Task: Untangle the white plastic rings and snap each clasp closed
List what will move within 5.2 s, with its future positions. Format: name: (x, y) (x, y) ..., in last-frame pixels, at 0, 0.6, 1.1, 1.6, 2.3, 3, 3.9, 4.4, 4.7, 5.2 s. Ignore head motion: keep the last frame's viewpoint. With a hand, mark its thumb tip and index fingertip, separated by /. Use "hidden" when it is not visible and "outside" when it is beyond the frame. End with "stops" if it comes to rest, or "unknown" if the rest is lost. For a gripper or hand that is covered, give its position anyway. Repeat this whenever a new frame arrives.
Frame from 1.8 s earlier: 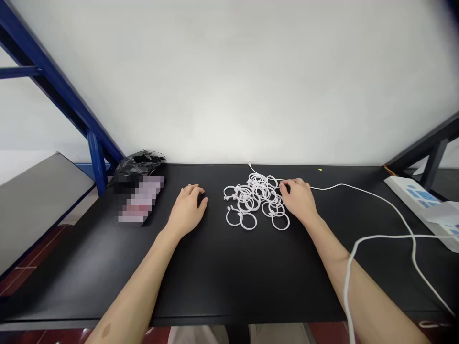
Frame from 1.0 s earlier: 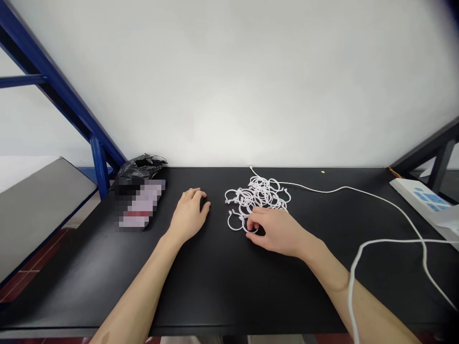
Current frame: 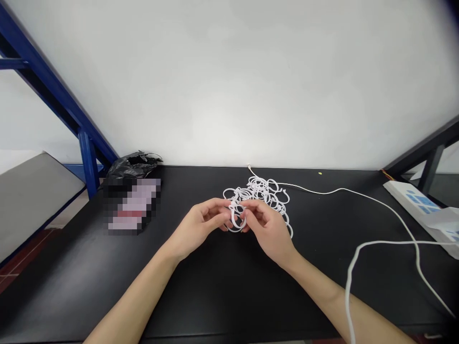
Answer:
white plastic ring: (238, 216) (240, 218) (244, 222) (244, 222) (197, 191) stops
left hand: (232, 213)/(234, 207) (233, 215)/(230, 213) (229, 220)/(233, 218) (227, 219)/(230, 222) (193, 195)/(191, 191) (227, 206)/(226, 210) (235, 217)/(234, 220) stops
right hand: (245, 210)/(239, 207) (232, 230)/(236, 207) (237, 229)/(236, 217) (236, 229)/(234, 213) (238, 230)/(238, 233) (232, 232)/(232, 213) (239, 221)/(236, 220) (239, 220)/(239, 221) stops

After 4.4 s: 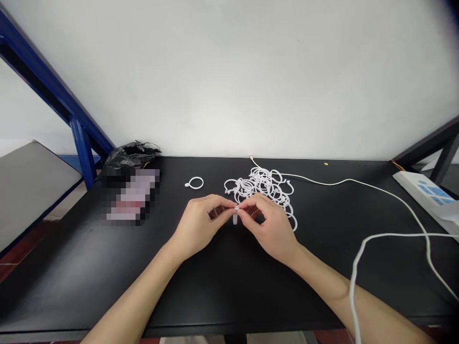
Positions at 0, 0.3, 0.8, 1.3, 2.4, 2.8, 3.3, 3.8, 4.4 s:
white plastic ring: (235, 215) (235, 215) (235, 216) (222, 204) (193, 182) stops
white plastic ring: hidden hidden hidden hidden (238, 203) (238, 217) (238, 208) stops
left hand: (235, 210)/(237, 210) (233, 211)/(237, 211) (234, 211)/(236, 213) (228, 204)/(229, 203) (229, 198)/(230, 198) (234, 207)/(240, 207) (237, 217)/(239, 196) (238, 218)/(240, 196) (239, 219)/(240, 201)
right hand: (240, 211)/(240, 213) (240, 212)/(240, 213) (241, 213)/(240, 215) (242, 209)/(236, 209) (244, 207)/(237, 206) (241, 212)/(236, 209) (246, 202)/(239, 200) (245, 203)/(241, 201) (245, 202)/(243, 204)

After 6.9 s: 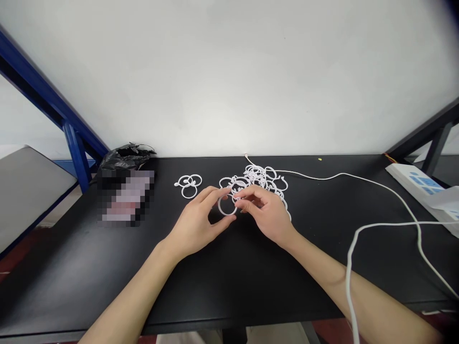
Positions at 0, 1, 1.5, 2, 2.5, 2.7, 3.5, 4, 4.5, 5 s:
white plastic ring: (227, 204) (228, 205) (192, 184) (184, 188) (176, 192) stops
white plastic ring: hidden hidden (241, 199) (241, 199) (241, 199) (241, 198) (224, 196) (229, 202) (230, 205) (230, 207)
left hand: (230, 215)/(232, 192) (233, 216)/(232, 196) (198, 188)/(193, 174) (198, 187)/(198, 184) (219, 200)/(221, 200) (219, 200)/(221, 200) (228, 204)/(225, 184) (232, 213)/(231, 189) (235, 216)/(235, 194) (235, 217)/(234, 198)
right hand: (235, 200)/(235, 198) (235, 198)/(233, 195) (244, 195)/(241, 194) (245, 195)/(242, 195) (245, 197)/(244, 196) (245, 196)/(244, 198) (236, 200)/(234, 192) (237, 203)/(238, 196) (238, 200)/(241, 202) (238, 200)/(242, 205)

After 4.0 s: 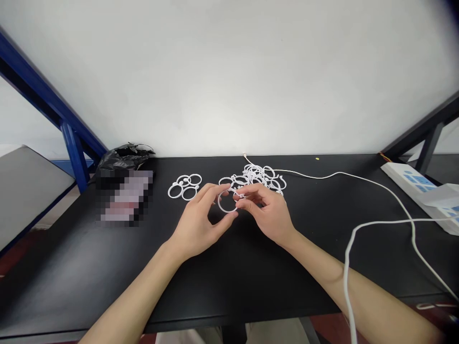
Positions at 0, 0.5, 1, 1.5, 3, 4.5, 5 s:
white plastic ring: (228, 201) (229, 203) (229, 205) (190, 183) hidden (187, 194) (187, 194)
left hand: (231, 211)/(230, 188) (234, 214)/(234, 192) (234, 215)/(233, 196) (197, 187)/(190, 168) (214, 192)/(216, 189) (231, 210)/(231, 189) (226, 203)/(225, 183)
right hand: (236, 201)/(237, 194) (237, 198)/(240, 200) (237, 198)/(241, 204) (244, 194)/(243, 196) (237, 204)/(232, 203) (244, 194)/(241, 197) (238, 197)/(237, 187)

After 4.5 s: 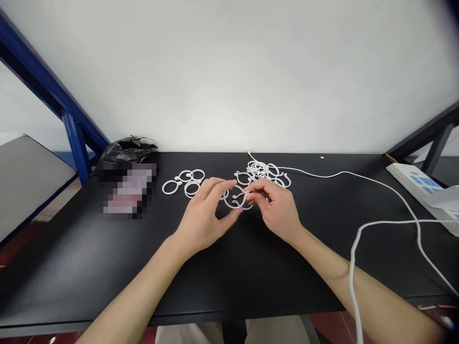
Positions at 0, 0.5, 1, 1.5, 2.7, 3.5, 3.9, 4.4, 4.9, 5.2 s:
white plastic ring: (235, 196) (228, 192) (195, 185) hidden hidden hidden hidden hidden hidden hidden
white plastic ring: (245, 202) (245, 202) (244, 201) (236, 190) (231, 192) (231, 193) (230, 195) (196, 182) hidden hidden
white plastic ring: (214, 195) (214, 195) (214, 195) (214, 195) (214, 195) (214, 195) (214, 195) (214, 195) (214, 195) (233, 194)
white plastic ring: hidden hidden (222, 192) (222, 192) (222, 192) (222, 192) (222, 192) (222, 192) (231, 195) (238, 193)
left hand: (237, 206)/(237, 185) (231, 199)/(231, 179) (204, 185)/(195, 169) (222, 192)/(222, 184) (227, 202)/(235, 182) (233, 205)/(235, 181) (232, 206)/(234, 181) (205, 182)/(195, 164) (220, 194)/(222, 187) (224, 199)/(226, 192)
right hand: (250, 191)/(246, 193) (243, 194)/(242, 183) (243, 208)/(245, 210) (242, 197)/(240, 199) (244, 196)/(240, 186) (243, 195)/(243, 195) (242, 197)/(242, 199) (235, 205)/(228, 197) (237, 203)/(237, 204) (240, 197)/(241, 202)

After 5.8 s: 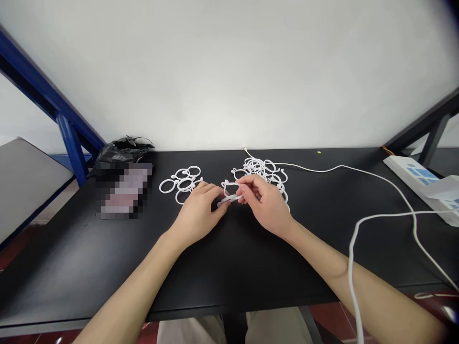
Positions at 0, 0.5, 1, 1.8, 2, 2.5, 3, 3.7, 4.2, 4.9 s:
white plastic ring: (229, 200) (218, 186) (218, 198) (219, 185) (218, 185) (222, 196) (224, 197) (229, 194) (227, 201) (198, 181)
white plastic ring: (232, 191) (236, 186) (232, 191) (236, 188) (235, 189) (233, 190) (235, 189) (248, 208) stops
left hand: (228, 201)/(227, 201) (226, 190)/(213, 192) (212, 195)/(214, 183) (229, 189)/(221, 175) (227, 188)/(227, 186) (219, 195)/(225, 195) (213, 196)/(218, 179) (225, 186)/(229, 187) (228, 192)/(236, 194) (199, 175)/(200, 176)
right hand: (242, 186)/(237, 186) (244, 179)/(240, 181) (240, 183)/(236, 186) (240, 182)/(236, 187) (240, 183)/(236, 188) (239, 183)/(237, 188) (241, 182)/(237, 187) (235, 191)/(232, 181) (233, 194)/(233, 195) (248, 190)/(246, 189)

